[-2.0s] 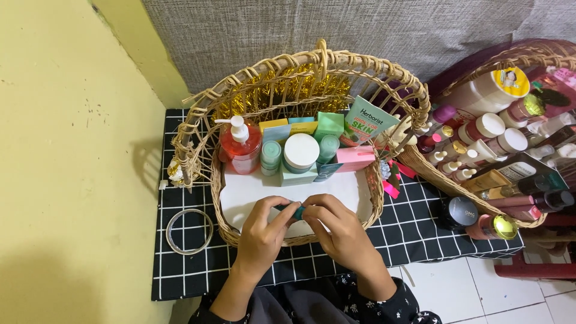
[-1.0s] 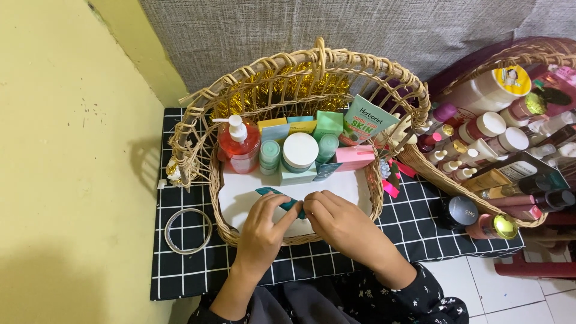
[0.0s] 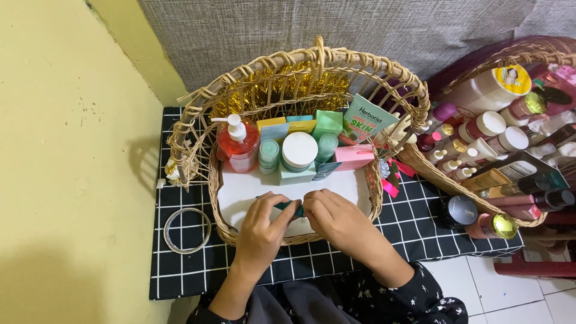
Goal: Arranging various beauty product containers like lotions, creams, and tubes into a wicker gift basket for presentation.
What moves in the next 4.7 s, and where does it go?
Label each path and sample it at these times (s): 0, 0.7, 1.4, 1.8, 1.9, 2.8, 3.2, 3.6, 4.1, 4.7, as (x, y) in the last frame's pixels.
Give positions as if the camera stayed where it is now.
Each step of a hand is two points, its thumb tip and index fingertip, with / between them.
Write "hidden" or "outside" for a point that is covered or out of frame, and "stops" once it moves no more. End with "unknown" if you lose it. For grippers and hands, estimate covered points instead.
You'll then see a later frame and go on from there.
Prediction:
small teal tube: (290, 208) (295, 212) (298, 212) (299, 209) (303, 201) (299, 203) (297, 203) (294, 204) (294, 205) (302, 199)
left hand: (288, 207)/(295, 200) (290, 213)/(295, 203) (291, 213)/(295, 201) (290, 219)/(294, 199) (296, 220)/(285, 196) (284, 213)/(287, 208) (244, 233)/(245, 229) (137, 162)/(133, 157) (171, 159)/(174, 158) (194, 186)/(192, 181)
right hand: (310, 209)/(308, 210) (311, 214)/(312, 215) (308, 223)/(306, 202) (306, 210)/(303, 203) (309, 206)/(308, 199) (308, 207)/(307, 198) (306, 207)/(306, 197) (303, 209)/(301, 200) (302, 207)/(298, 202) (304, 207)/(298, 203)

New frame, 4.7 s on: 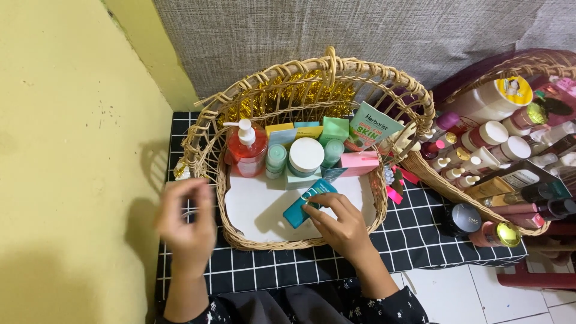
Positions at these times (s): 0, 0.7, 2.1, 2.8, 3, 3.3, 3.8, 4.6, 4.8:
small teal tube: (309, 202) (310, 198) (294, 205) (266, 185) (269, 183) (273, 181) stops
left hand: (206, 187)/(204, 182) (291, 208)/(292, 187) (289, 216)/(295, 197) (268, 191)/(265, 178) (267, 190)/(268, 176) stops
right hand: (310, 211)/(305, 206) (322, 195)/(320, 198) (308, 204)/(301, 202) (350, 170)/(350, 162) stops

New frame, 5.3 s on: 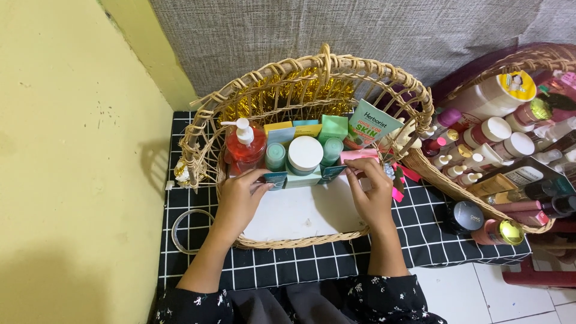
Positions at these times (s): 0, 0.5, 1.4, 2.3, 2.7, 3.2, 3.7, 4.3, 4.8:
left hand: (269, 186)/(271, 173) (270, 185)/(271, 174) (270, 183)/(270, 174) (272, 184)/(271, 171) (272, 182)/(268, 172) (269, 178)/(266, 172) (270, 180)/(265, 172) (213, 195)/(213, 194) (207, 202)/(198, 198)
right hand: (348, 169)/(346, 161) (348, 169)/(345, 162) (348, 170)/(343, 164) (347, 171)/(347, 159) (347, 170)/(347, 163) (349, 168)/(346, 164) (350, 167)/(348, 161) (378, 167)/(377, 164) (400, 179)/(398, 176)

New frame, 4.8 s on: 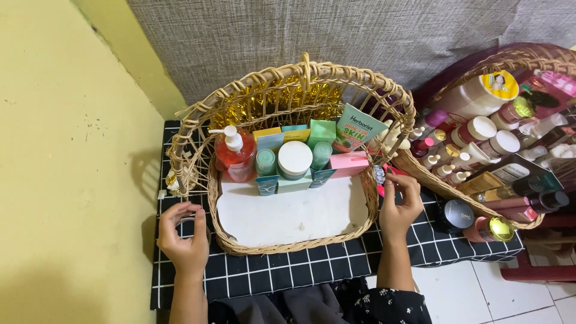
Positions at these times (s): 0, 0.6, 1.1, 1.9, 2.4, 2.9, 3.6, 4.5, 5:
dark brown face wash tube with white label: (508, 172) (508, 172) (508, 172) (508, 172) (508, 172) (508, 173) (512, 172) (534, 165) (471, 175)
left hand: (198, 210)/(189, 206) (206, 206)/(203, 208) stops
right hand: (389, 179)/(388, 177) (376, 180)/(372, 178) (377, 180)/(372, 178) (453, 167)/(456, 162) (567, 158)/(568, 157) (537, 176)/(544, 171) (529, 170)/(530, 164) (568, 161)/(569, 155) unknown

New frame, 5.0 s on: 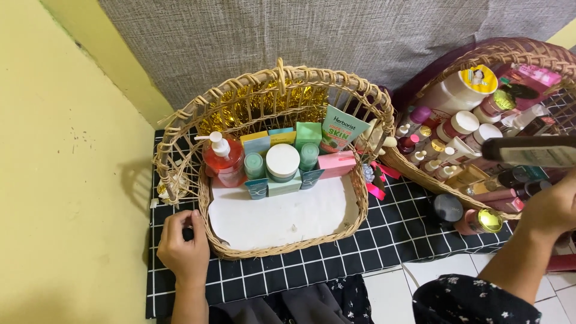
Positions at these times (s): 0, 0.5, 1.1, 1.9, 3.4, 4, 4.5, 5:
dark brown face wash tube with white label: (453, 169) (373, 187) (333, 195) (330, 188) (326, 199) (326, 200) (330, 190) (328, 194)
left hand: (192, 212)/(191, 215) (261, 224)/(252, 214) (322, 245)/(311, 208) (294, 221)/(284, 210) (286, 218)/(286, 220) (283, 220)/(284, 221) (283, 218)/(285, 212) (289, 219)/(290, 218)

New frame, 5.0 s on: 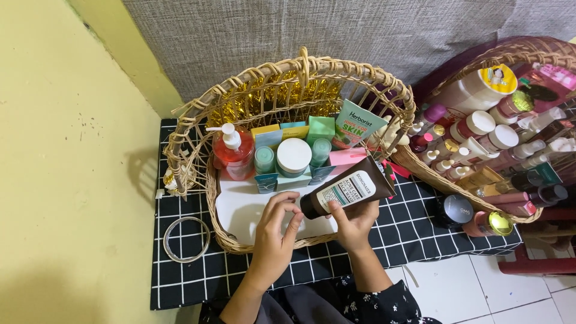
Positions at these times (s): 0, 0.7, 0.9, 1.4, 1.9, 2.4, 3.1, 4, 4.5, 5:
dark brown face wash tube with white label: (347, 191) (344, 190) (344, 190) (357, 182) (356, 185) (354, 186) (351, 184) stops
left hand: (300, 214)/(300, 213) (297, 212)/(298, 213) (296, 212)/(297, 213) (292, 211)/(294, 210) (308, 214)/(309, 210) (309, 212)/(310, 215) (307, 215)/(307, 214) (312, 216)/(310, 205) (311, 213)/(311, 213) (308, 214)/(306, 212)
right hand: (333, 201)/(356, 180) (332, 200)/(352, 182) (331, 200)/(352, 180) (349, 191)/(366, 175) (344, 193)/(365, 177) (343, 196)/(364, 175) (342, 194)/(358, 177) (345, 191)/(359, 176) (343, 193)/(360, 174) (340, 192)/(355, 178)

